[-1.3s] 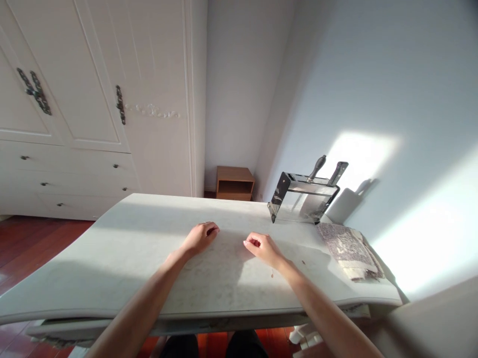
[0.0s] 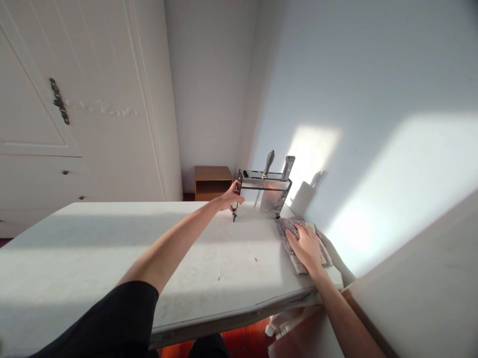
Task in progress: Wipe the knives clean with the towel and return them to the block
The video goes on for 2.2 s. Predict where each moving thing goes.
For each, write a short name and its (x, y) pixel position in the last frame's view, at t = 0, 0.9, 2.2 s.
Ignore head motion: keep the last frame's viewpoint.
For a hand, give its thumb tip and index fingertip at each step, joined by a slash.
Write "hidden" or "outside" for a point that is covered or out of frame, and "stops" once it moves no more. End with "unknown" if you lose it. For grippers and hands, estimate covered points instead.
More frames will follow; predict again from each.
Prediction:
metal knife block with knives: (261, 195) (226, 199) outside
brown patterned towel: (304, 246) (301, 246) (151, 271)
left hand: (241, 204)/(241, 183) (204, 207)/(209, 190) outside
right hand: (289, 231)/(294, 225) (290, 232)/(293, 227) (153, 261)/(162, 241)

